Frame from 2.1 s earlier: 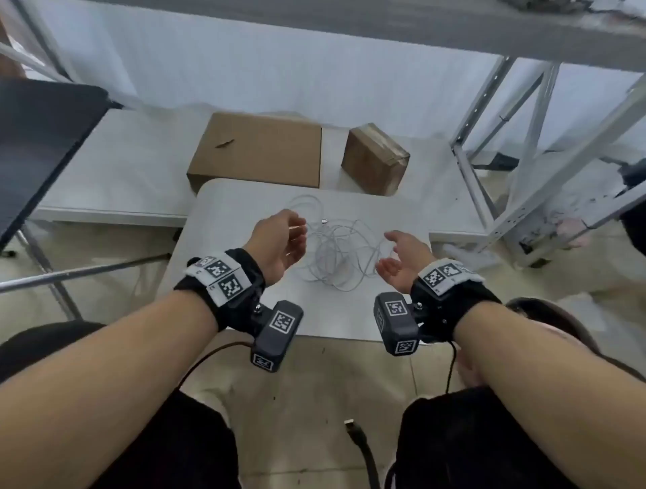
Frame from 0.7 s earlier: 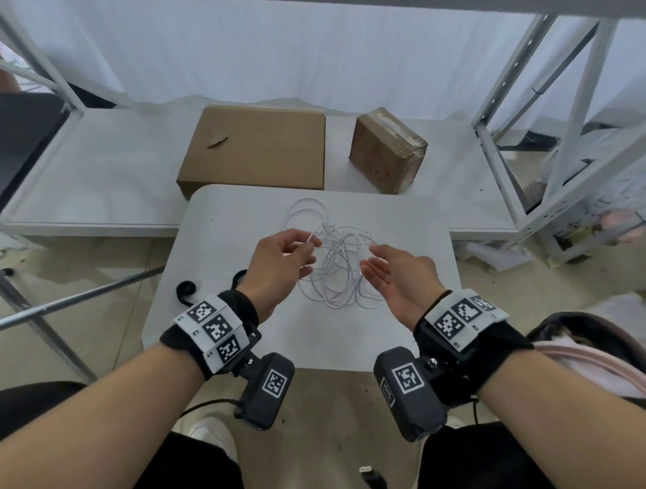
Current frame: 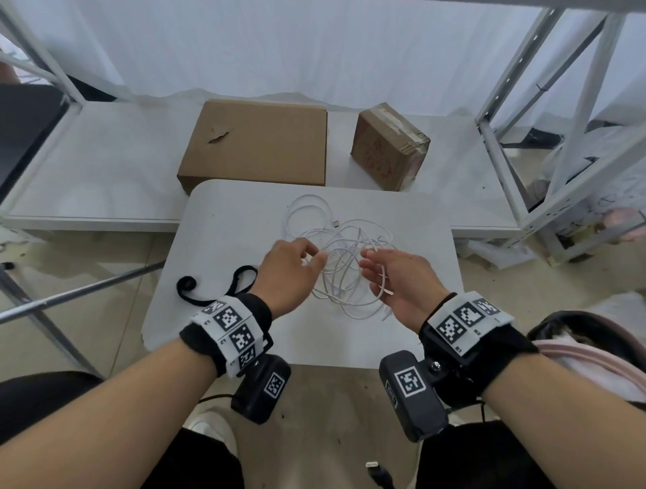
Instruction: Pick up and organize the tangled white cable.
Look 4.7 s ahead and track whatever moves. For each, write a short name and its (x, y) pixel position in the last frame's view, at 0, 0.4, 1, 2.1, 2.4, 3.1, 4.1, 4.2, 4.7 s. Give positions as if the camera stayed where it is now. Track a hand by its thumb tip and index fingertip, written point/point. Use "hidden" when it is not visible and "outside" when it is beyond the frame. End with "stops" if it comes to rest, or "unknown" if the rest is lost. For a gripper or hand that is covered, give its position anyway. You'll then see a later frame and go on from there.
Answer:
tangled white cable: (345, 262) (351, 259) (354, 271) (372, 242) (375, 236) (365, 229) (358, 232) (356, 235) (332, 221)
left hand: (327, 249)/(322, 256) (328, 270)/(314, 254) (337, 299)/(315, 293) (304, 240)/(299, 230) (305, 246)/(300, 214) (313, 194)/(334, 191) (333, 252)/(325, 220) (332, 244)/(330, 234) (293, 160)/(306, 192)
right hand: (365, 254)/(360, 252) (377, 254)/(374, 255) (374, 258)/(373, 254) (410, 204)/(407, 200) (421, 184)/(402, 188) (398, 220)/(400, 209) (396, 184)/(390, 163) (403, 173)/(395, 149) (409, 179)/(399, 200)

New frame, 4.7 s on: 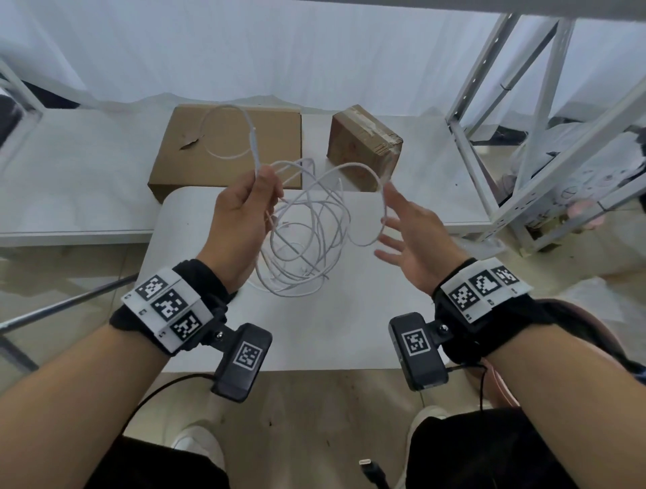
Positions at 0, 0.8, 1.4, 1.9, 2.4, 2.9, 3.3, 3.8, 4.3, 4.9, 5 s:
tangled white cable: (305, 227) (293, 232) (305, 243) (311, 252) (313, 257) (324, 251) (329, 244) (335, 244) (333, 247) (340, 239) (334, 247)
left hand: (263, 167)/(278, 198) (226, 159)/(256, 164) (288, 206)/(300, 206) (289, 193)/(305, 195) (332, 237)/(316, 224) (312, 207)/(298, 230) (220, 162)/(240, 183) (290, 213)/(285, 230) (271, 195)/(270, 190) (313, 239)/(315, 236) (307, 218)/(307, 226)
right hand: (380, 181)/(373, 202) (328, 283)/(326, 232) (369, 199)/(356, 220) (366, 206)/(351, 207) (340, 215)/(330, 219) (355, 209)/(352, 219) (399, 201)/(391, 210) (396, 190)/(389, 195) (406, 186)/(398, 191) (394, 170)/(383, 174) (387, 168)/(372, 184)

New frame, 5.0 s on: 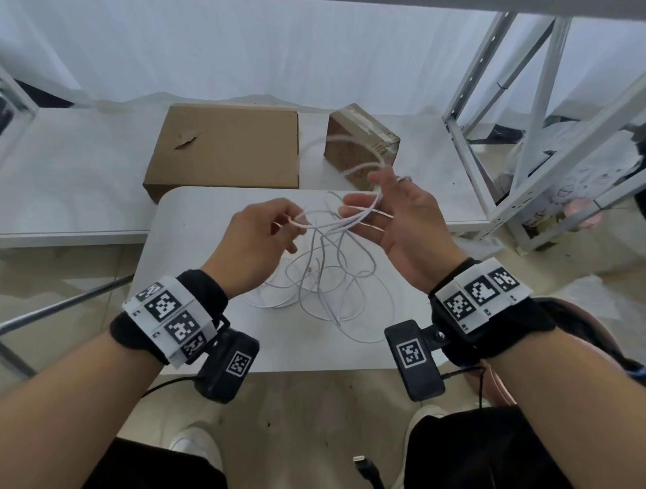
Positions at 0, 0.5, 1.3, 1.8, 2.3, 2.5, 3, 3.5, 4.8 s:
tangled white cable: (331, 247) (320, 249) (321, 254) (335, 230) (345, 211) (350, 206) (358, 219) (357, 238) (358, 219)
left hand: (303, 218)/(303, 227) (324, 204)/(327, 185) (295, 195)/(305, 186) (313, 221)/(303, 235) (330, 253)/(308, 231) (338, 250)/(325, 241) (302, 211)/(317, 222) (215, 131)/(236, 198) (295, 196)/(303, 164)
right hand: (384, 168)/(369, 183) (320, 233)/(340, 190) (321, 238)/(328, 209) (386, 172)/(371, 191) (398, 153)/(388, 170) (403, 150)/(393, 166) (425, 162)/(406, 165) (439, 176)/(421, 171) (431, 145)/(447, 200)

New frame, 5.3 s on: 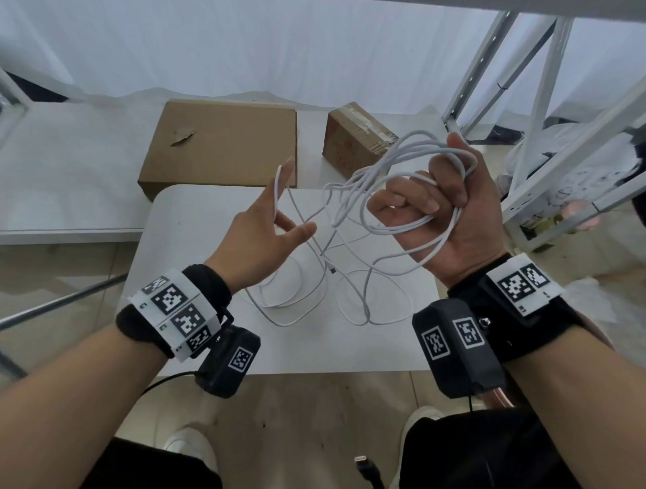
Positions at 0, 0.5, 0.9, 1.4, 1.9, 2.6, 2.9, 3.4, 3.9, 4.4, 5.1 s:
tangled white cable: (361, 220) (372, 225) (354, 209) (339, 217) (331, 226) (326, 239) (326, 243) (339, 238) (329, 243) (320, 239) (327, 242)
left hand: (317, 221)/(293, 157) (321, 229)/(278, 137) (293, 183)/(304, 210) (283, 156)/(266, 207) (243, 135)/(255, 190) (290, 211)/(312, 179) (277, 185)/(291, 175) (295, 210)/(296, 202) (273, 173)/(279, 200) (259, 176)/(282, 179) (292, 190)/(311, 188)
right hand: (431, 143)/(451, 202) (417, 145)/(451, 205) (438, 144)/(455, 190) (425, 175)/(410, 194) (389, 193)/(392, 195) (352, 234)/(354, 207) (364, 211)/(352, 205) (399, 172)/(385, 190) (376, 196)/(374, 200) (368, 209)/(383, 199) (358, 227)/(398, 193)

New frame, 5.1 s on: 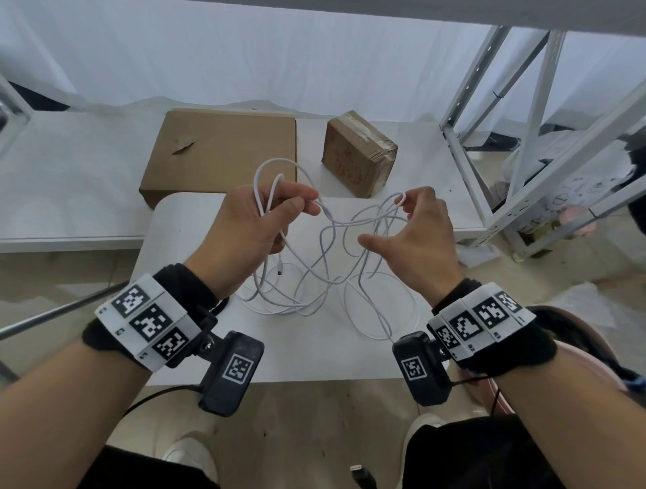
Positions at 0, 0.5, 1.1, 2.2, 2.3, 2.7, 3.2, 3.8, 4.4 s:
tangled white cable: (328, 250) (315, 252) (326, 251) (325, 267) (330, 267) (340, 253) (344, 252) (346, 253) (346, 259)
left hand: (293, 199)/(312, 197) (295, 197)/(315, 192) (316, 224)/(331, 205) (277, 187)/(283, 197) (293, 199)/(288, 214) (272, 178)/(273, 185) (256, 165)/(246, 157) (342, 246)/(328, 194) (318, 210)/(316, 223)
right hand: (359, 235)/(398, 202) (338, 238)/(341, 230) (369, 199)/(355, 211) (359, 221)/(363, 230) (365, 212)/(371, 212) (378, 207)/(389, 200) (372, 205)/(377, 193) (377, 194)/(381, 190) (366, 208)/(369, 203)

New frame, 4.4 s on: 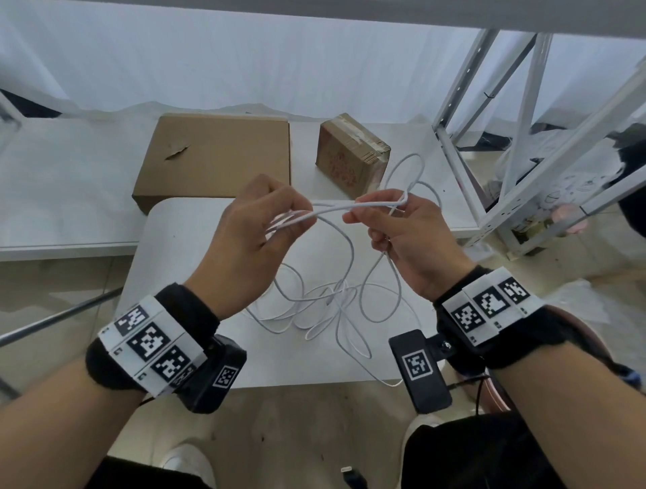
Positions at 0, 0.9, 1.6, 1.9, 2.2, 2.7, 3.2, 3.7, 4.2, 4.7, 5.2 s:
tangled white cable: (338, 262) (313, 257) (291, 254) (311, 254) (318, 258) (298, 259) (286, 247) (291, 256) (302, 270) (311, 263) (312, 269)
left hand: (309, 214)/(307, 227) (213, 158)/(217, 167) (100, 101)/(114, 95) (217, 157)/(164, 76) (311, 222)/(268, 148) (249, 156)/(285, 166) (237, 149)/(275, 155) (316, 241)/(299, 181) (294, 215)/(312, 225) (293, 195)/(314, 216) (299, 204)/(310, 240)
right hand: (358, 210)/(360, 206) (374, 217)/(378, 211) (368, 237)/(388, 240) (367, 207)/(399, 210) (384, 179)/(411, 189) (338, 262)/(344, 246) (329, 265)/(322, 276) (321, 257)/(319, 239) (352, 241)/(337, 253) (394, 210)/(370, 233) (373, 202)/(366, 199)

